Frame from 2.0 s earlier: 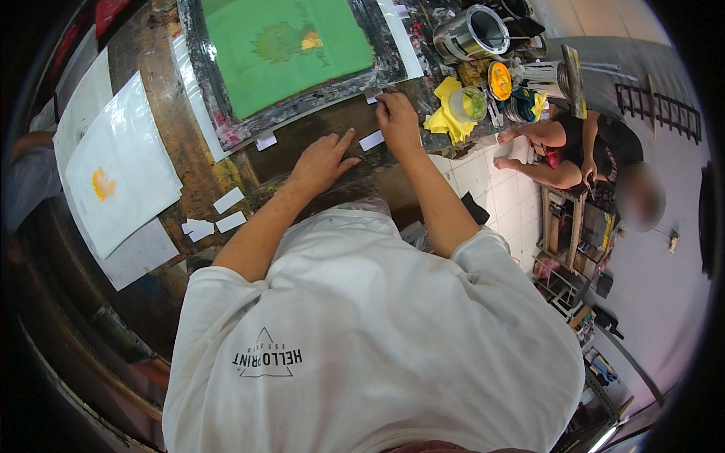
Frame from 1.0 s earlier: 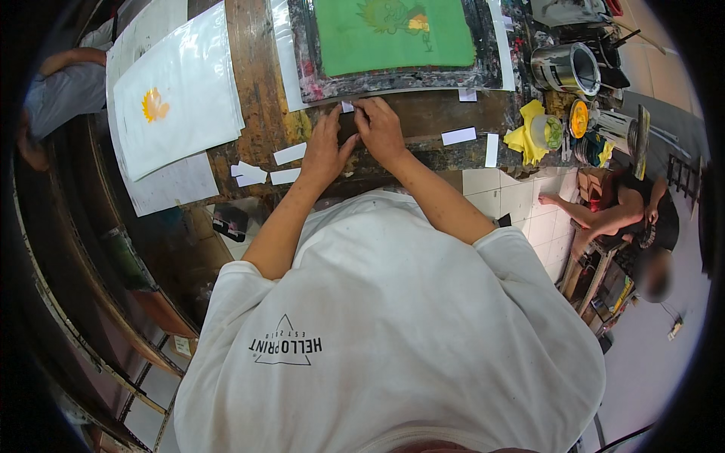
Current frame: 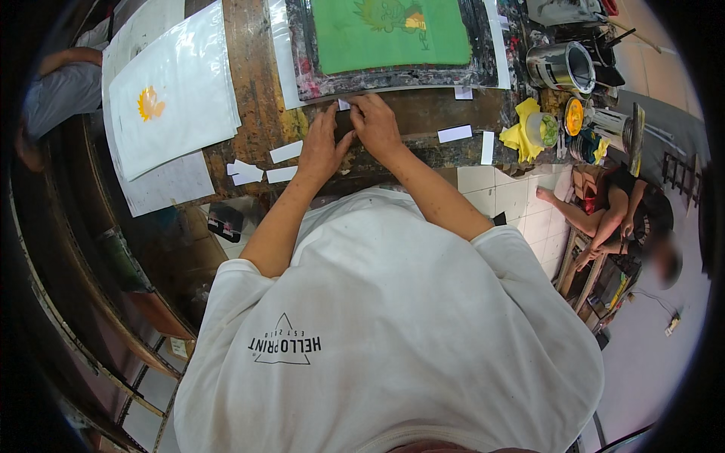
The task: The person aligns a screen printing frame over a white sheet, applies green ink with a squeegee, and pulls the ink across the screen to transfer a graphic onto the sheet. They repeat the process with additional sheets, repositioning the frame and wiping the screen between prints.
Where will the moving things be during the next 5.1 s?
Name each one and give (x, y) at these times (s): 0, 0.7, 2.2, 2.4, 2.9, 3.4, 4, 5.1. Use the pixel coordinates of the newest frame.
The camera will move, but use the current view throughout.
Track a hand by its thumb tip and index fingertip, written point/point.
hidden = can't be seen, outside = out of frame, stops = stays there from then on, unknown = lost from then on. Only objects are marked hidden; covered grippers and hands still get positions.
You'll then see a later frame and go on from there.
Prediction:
small thin metal blade: (351, 103) (350, 102) (486, 134) (490, 130) (515, 92) (543, 126) (497, 31) (501, 37)
left hand: (351, 135)/(335, 102) (352, 134)/(335, 103) (348, 128)/(326, 103) (346, 127)/(320, 103) (346, 124)/(319, 109) (347, 127)/(321, 115) (347, 130)/(321, 120) (350, 138)/(326, 126)
right hand: (354, 108)/(351, 100) (354, 108)/(351, 100) (490, 146)/(490, 135) (494, 139)/(495, 129) (517, 99)/(517, 90) (540, 133)/(540, 124) (494, 33)/(498, 31) (492, 36)/(505, 38)

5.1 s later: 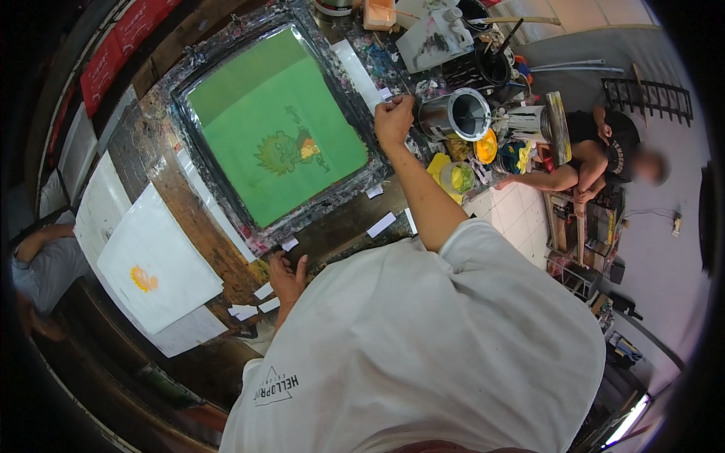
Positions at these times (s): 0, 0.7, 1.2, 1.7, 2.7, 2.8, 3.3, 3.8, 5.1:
green mesh screen printing frame: (275, 125) (275, 125) (275, 125) (275, 125) (275, 125) (275, 125) (275, 125) (277, 128) (263, 98)
small thin metal blade: (391, 101) (391, 100) (388, 170) (492, 166) hidden hidden hidden hidden hidden
left hand: (305, 256)/(284, 252) (304, 255)/(284, 252) (299, 254)/(280, 250) (292, 249)/(274, 248) (303, 252)/(283, 252) (305, 251)/(284, 250) (301, 256)/(288, 255) (314, 217)/(299, 199) (261, 185)/(231, 183)
right hand: (383, 104)/(395, 100) (381, 103)/(394, 98) (386, 179)/(390, 169) (489, 172)/(496, 168) (450, 185)/(462, 168) (392, 212)/(391, 194) (338, 207)/(327, 189) (393, 208)/(399, 198) (367, 179)/(372, 174)

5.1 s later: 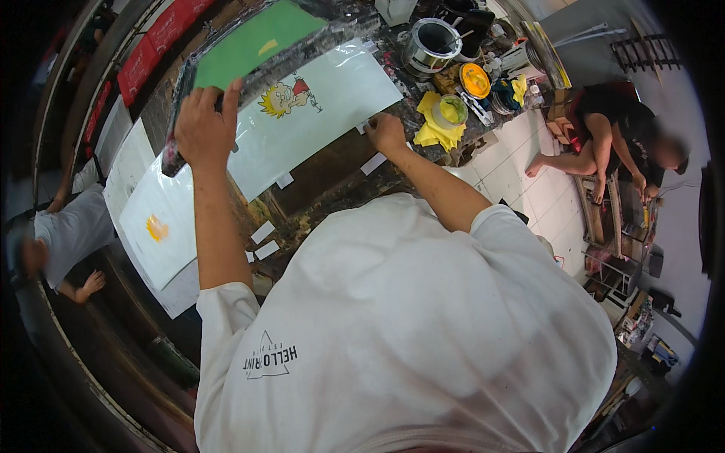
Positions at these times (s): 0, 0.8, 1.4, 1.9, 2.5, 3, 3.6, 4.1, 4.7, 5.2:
green mesh screen printing frame: (258, 48) (242, 41) (244, 38) (221, 47) (152, 130) (160, 124) (165, 127) (164, 130) (156, 120) (225, 52)
small folded white paper tab: (284, 180) (284, 180) (284, 180) (284, 180) (284, 180) (285, 182) (285, 181) (282, 195) (284, 191) (284, 189)
left hand: (240, 85)/(221, 91) (225, 67)/(203, 79) (219, 63)/(199, 76) (214, 59)/(195, 71) (220, 54)/(196, 78) (223, 53)/(198, 72) (226, 53)/(201, 73) (228, 52)/(202, 73) (224, 54)/(199, 75) (225, 55)/(201, 68)
right hand: (366, 128)/(371, 125) (372, 132)/(375, 131) (382, 138)/(386, 139) (376, 133)/(382, 131) (381, 129)/(388, 120) (287, 191)/(302, 186) (292, 185)/(300, 184) (294, 197)/(302, 196) (287, 202)/(303, 193) (383, 104)/(383, 87)

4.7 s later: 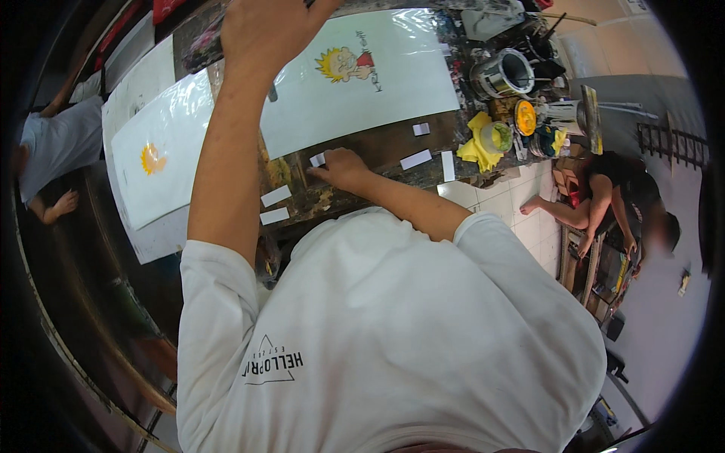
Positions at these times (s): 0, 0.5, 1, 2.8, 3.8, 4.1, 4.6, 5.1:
green mesh screen printing frame: (206, 34) outside outside (303, 2) outside outside outside outside
right hand: (311, 171)/(328, 167) (436, 107)/(442, 91) (434, 109)/(443, 90) (360, 163)/(362, 130) unknown

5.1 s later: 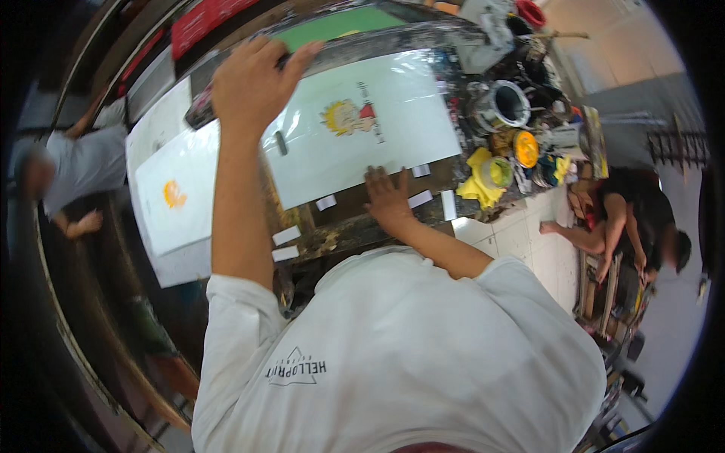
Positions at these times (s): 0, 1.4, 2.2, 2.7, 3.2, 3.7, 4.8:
green mesh screen printing frame: (334, 27) (347, 85) (343, 99) stops
white plastic bag with cartoon print: (357, 122) (359, 169) (350, 120) stops
left hand: (317, 47)/(283, 56) (356, 164)/(334, 150) (359, 184)/(346, 169) (322, 181)/(310, 156) (271, 174)/(264, 154) (276, 177)/(271, 155) (277, 174)/(270, 152)
right hand: (366, 205)/(369, 175) (401, 201)/(403, 186) (443, 126)/(451, 116) (455, 131)/(452, 116) (450, 141)/(446, 120) stops

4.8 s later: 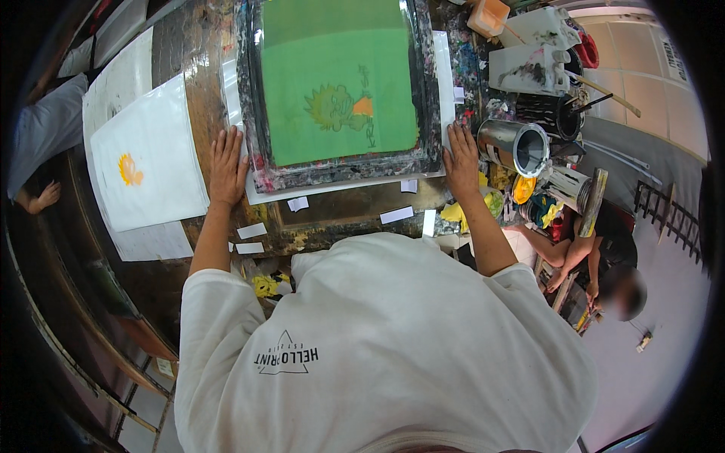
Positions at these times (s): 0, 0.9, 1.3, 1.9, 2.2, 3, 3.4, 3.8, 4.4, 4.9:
left hand: (245, 155)/(239, 129) (245, 155)/(240, 128) (242, 153)/(232, 128) (252, 191)/(240, 183) (293, 206)/(280, 205) (280, 196)/(274, 196) (244, 167)/(237, 145) stops
right hand: (446, 151)/(449, 126) (446, 151)/(446, 126) (450, 147)/(453, 125) (407, 183)/(416, 180) (412, 178)/(416, 181) (416, 183)/(421, 184) (447, 156)/(449, 135) (443, 158)/(445, 135) stops

